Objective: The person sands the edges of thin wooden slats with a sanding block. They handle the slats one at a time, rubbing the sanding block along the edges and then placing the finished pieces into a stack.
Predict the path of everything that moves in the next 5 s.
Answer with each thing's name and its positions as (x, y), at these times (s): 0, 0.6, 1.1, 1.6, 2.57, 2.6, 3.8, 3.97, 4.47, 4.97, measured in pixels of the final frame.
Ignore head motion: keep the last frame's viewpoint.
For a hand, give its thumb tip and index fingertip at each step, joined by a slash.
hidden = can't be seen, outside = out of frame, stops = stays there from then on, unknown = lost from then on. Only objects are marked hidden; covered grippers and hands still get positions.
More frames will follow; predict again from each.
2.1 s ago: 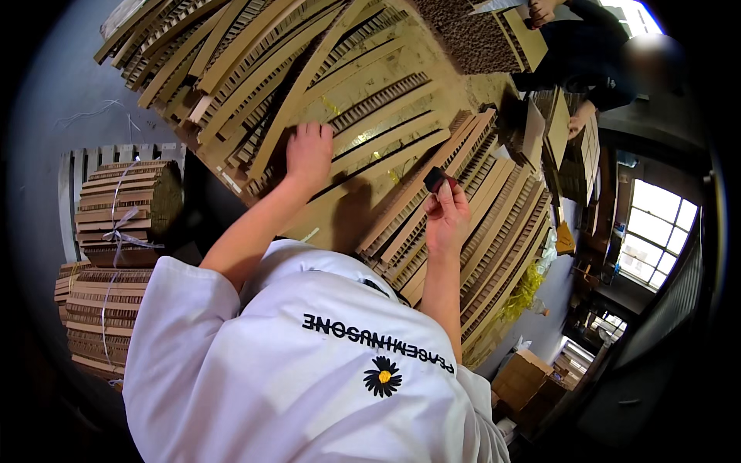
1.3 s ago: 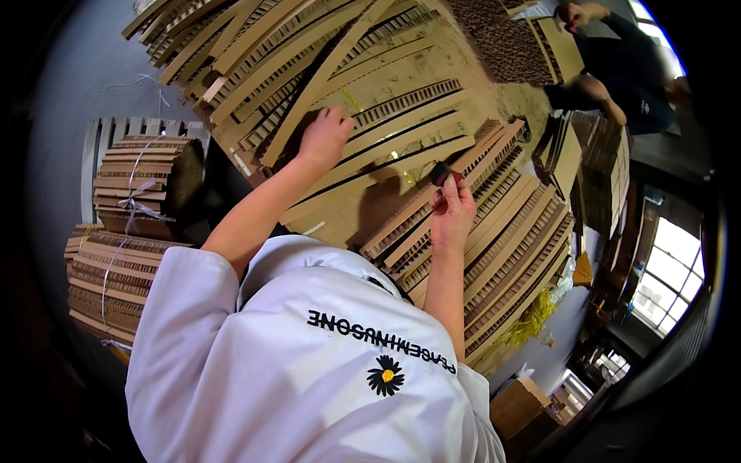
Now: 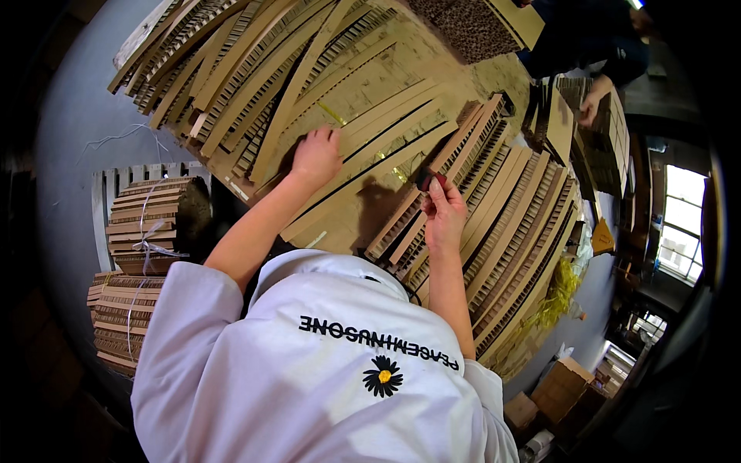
small black block with red handle: (428, 181) (388, 146) (358, 136) (356, 137) (353, 137) (353, 137) (375, 141) stops
long brown honeycomb slat: (347, 130) (315, 160) (313, 162) (314, 163) (314, 163) (314, 163) (322, 157) (321, 158) (320, 152) hidden
long brown honeycomb slat: (353, 141) (321, 170) (327, 176) (335, 176) stops
long brown honeycomb slat: (359, 159) (327, 180) (333, 188) (343, 185) stops
long brown honeycomb slat: (366, 177) (332, 189) (337, 195) (349, 191) stops
left hand: (339, 161)/(335, 134) (321, 211)/(306, 166) (330, 207)/(308, 168) (329, 210)/(307, 167) (330, 208)/(309, 168) (330, 208)/(308, 168) (311, 159)/(309, 154) (311, 158)/(309, 154) (309, 150)/(305, 148) (306, 66)/(307, 63)
right hand: (435, 181)/(432, 177) (393, 149)/(395, 141) (368, 135)/(360, 129) (364, 135)/(359, 129) (360, 135)/(356, 132) (360, 135)/(356, 132) (386, 141)/(378, 135) stops

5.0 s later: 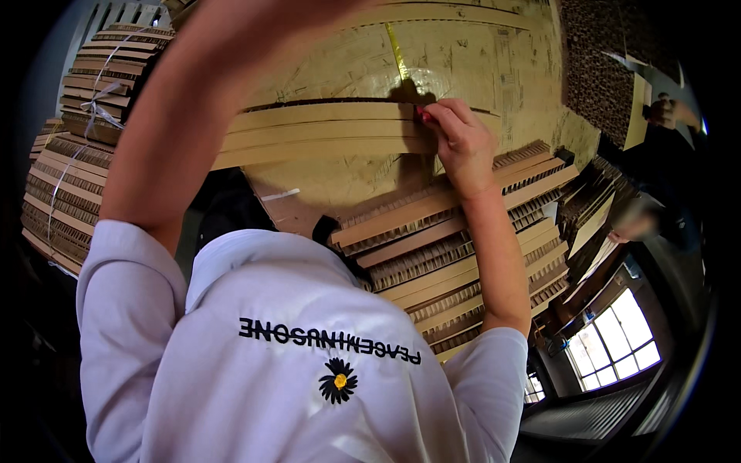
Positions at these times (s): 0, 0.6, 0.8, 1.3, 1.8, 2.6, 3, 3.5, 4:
small black block with red handle: (424, 113) (446, 105) (449, 126) (433, 133) (431, 132) (430, 131) (481, 140) (427, 148) (425, 148)
long brown honeycomb slat: (342, 111) (362, 108) (368, 105) (368, 107) (422, 69) hidden hidden hidden hidden
long brown honeycomb slat: (342, 128) (342, 128) (342, 128) (342, 128) (342, 128) (363, 123) stops
left hand: outside (366, 102)/(360, 97) (364, 101)/(356, 96) (366, 101)/(359, 95) (419, 61)/(415, 53) (364, 124)/(361, 115) stops
right hand: (435, 119)/(428, 113) (467, 118)/(464, 103) (466, 140)/(462, 125) (442, 138)/(440, 130) (445, 139)/(438, 131) (440, 136)/(437, 130) (485, 152)/(488, 138) (437, 157)/(436, 148) (435, 158)/(433, 148)

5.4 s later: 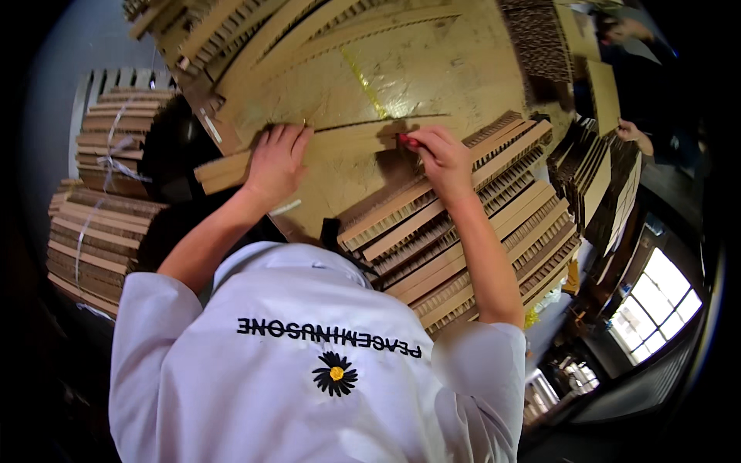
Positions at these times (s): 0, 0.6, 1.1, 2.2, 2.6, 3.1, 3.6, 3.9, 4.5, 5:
small black block with red handle: (406, 141) (489, 248) (466, 270) (451, 193) (451, 200) (457, 201) (451, 199) (446, 190) (420, 167) (410, 167)
long brown honeycomb slat: hidden hidden (436, 162) (398, 153) (398, 153) (398, 153) (379, 120) (368, 112) (368, 112) (391, 95)
long brown honeycomb slat: hidden hidden (404, 142) (404, 142) (404, 142) (389, 126) (383, 121) (372, 123) (377, 126) (395, 109)
long brown honeycomb slat: hidden hidden (403, 139) (403, 139) (403, 139) (394, 135) (387, 134) (379, 144) stops
long brown honeycomb slat: hidden hidden hidden (435, 173) (426, 177) (409, 166) (398, 156) (384, 162) stops
long brown honeycomb slat: hidden hidden hidden (436, 187) (426, 198) (417, 183) (406, 177) (393, 184) stops
long brown honeycomb slat: hidden hidden hidden hidden hidden (425, 200) (410, 193) (396, 200) stops
left hand: (304, 169)/(310, 129) (404, 230)/(399, 170) (333, 179)/(357, 139) (372, 213)/(382, 182) (374, 199)/(394, 178) (362, 204)/(371, 169) (348, 189)/(356, 154) (338, 152)/(338, 139) (347, 148)/(345, 140) (355, 136)/(353, 117)
right hand: (425, 144)/(422, 134) (491, 260)/(499, 262) (467, 274)/(476, 273) (452, 198)/(458, 192) (452, 206)/(459, 201) (456, 209)/(464, 203) (454, 206)/(460, 199) (448, 197)/(455, 191) (423, 167)/(419, 163) (411, 162)/(406, 159)

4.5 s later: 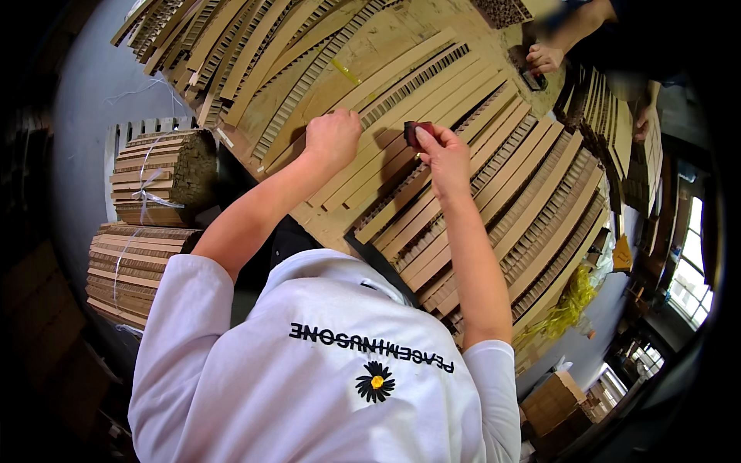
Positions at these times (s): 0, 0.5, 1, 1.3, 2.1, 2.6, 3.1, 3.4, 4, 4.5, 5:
small black block with red handle: (417, 133) (409, 138) (364, 123) (405, 99) (384, 61) (383, 62) (380, 61) (383, 62) (396, 68) stops
long brown honeycomb slat: (357, 95) (373, 77) (337, 83) (337, 88) (338, 94) (338, 94) (331, 90) stops
long brown honeycomb slat: (373, 112) (382, 91) (343, 95) stops
long brown honeycomb slat: (377, 127) (377, 127) (350, 105) (350, 109) stops
long brown honeycomb slat: (383, 140) (383, 140) (374, 103) (356, 117) stops
long brown honeycomb slat: (389, 153) (389, 153) (385, 105) (363, 120) (360, 127) stops
long brown honeycomb slat: (395, 166) (395, 166) (397, 111) (368, 130) (366, 137) stops
left hand: (349, 137)/(345, 130) (351, 122)/(346, 106) (345, 120)/(315, 89) (358, 128)/(321, 97) (358, 139)/(320, 99) (357, 136)/(321, 101) (314, 98)/(315, 88) (322, 93)/(323, 86) (317, 104)/(312, 84) (293, 136)/(290, 103) (290, 142)/(295, 105)
right hand: (419, 132)/(416, 131) (408, 133)/(405, 133) (369, 120)/(369, 118) (408, 101)/(408, 92) (393, 62)/(385, 53) (395, 61)/(385, 54) (388, 59)/(383, 54) (395, 60)/(383, 54) (408, 69)/(398, 62) stops

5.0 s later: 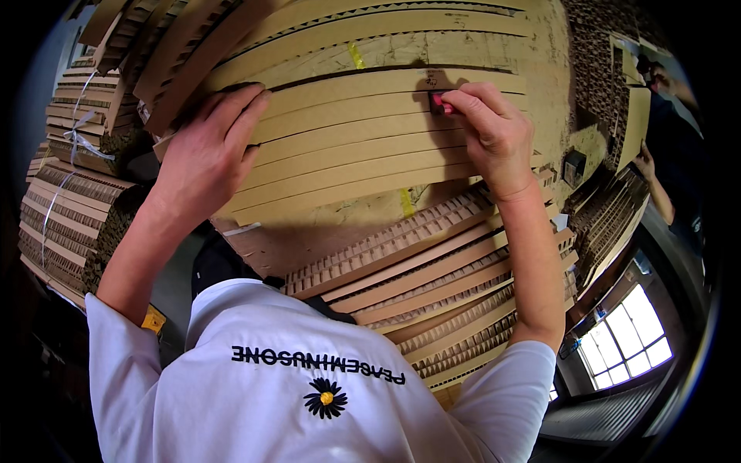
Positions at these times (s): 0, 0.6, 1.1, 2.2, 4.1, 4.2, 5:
small black block with red handle: (439, 102) (439, 100) (451, 129) (444, 125) (450, 143) stops
long brown honeycomb slat: (345, 154) (345, 154) (345, 154) (345, 154) (370, 150) stops
left hand: (245, 151)/(265, 98) (259, 137)/(273, 83) unknown
right hand: (455, 106)/(449, 99) (457, 106)/(449, 96) (463, 138)/(460, 123) (460, 130)/(452, 122) (465, 149)/(459, 140) stops

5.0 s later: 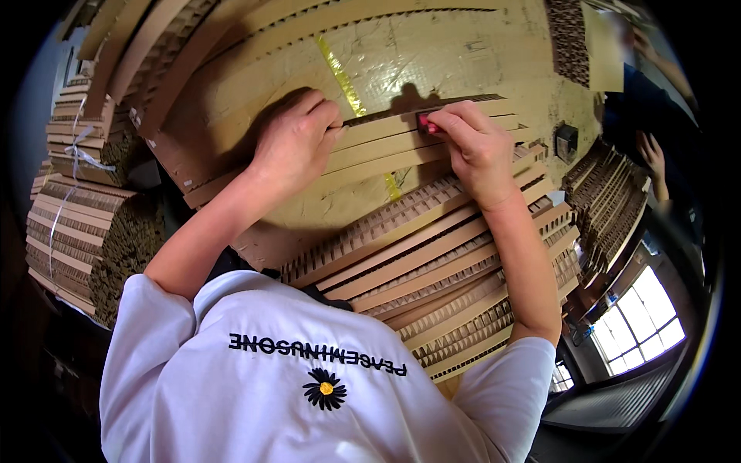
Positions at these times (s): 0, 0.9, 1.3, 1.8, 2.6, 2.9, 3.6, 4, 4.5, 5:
small black block with red handle: (427, 122) (430, 140) (430, 141) (431, 140) (486, 142) (459, 152) (459, 151) (459, 153) (533, 175) (455, 329)
long brown honeycomb slat: (353, 154) (353, 154) (357, 152) (359, 153) (365, 151) (370, 150) (370, 150) (370, 150) (370, 144) outside
long brown honeycomb slat: (357, 171) (357, 171) (357, 171) (357, 171) (357, 171) (357, 171) (357, 171) (357, 171) (378, 182) outside
left hand: (334, 132)/(330, 128) (336, 118)/(337, 105) (341, 151)/(336, 144) (342, 153)/(337, 146) (350, 171)/(345, 136) (345, 193)/(351, 137) (338, 189)/(348, 140) (339, 190)/(353, 144) (341, 176)/(352, 138) (299, 15)/outside
right hand: (446, 126)/(436, 118) (443, 146)/(438, 135) (449, 149)/(437, 137) (447, 148)/(437, 136) (493, 152)/(493, 137) (469, 162)/(466, 150) (470, 159)/(465, 149) (471, 159)/(465, 150) (533, 196)/(540, 193) (451, 330)/(460, 327)

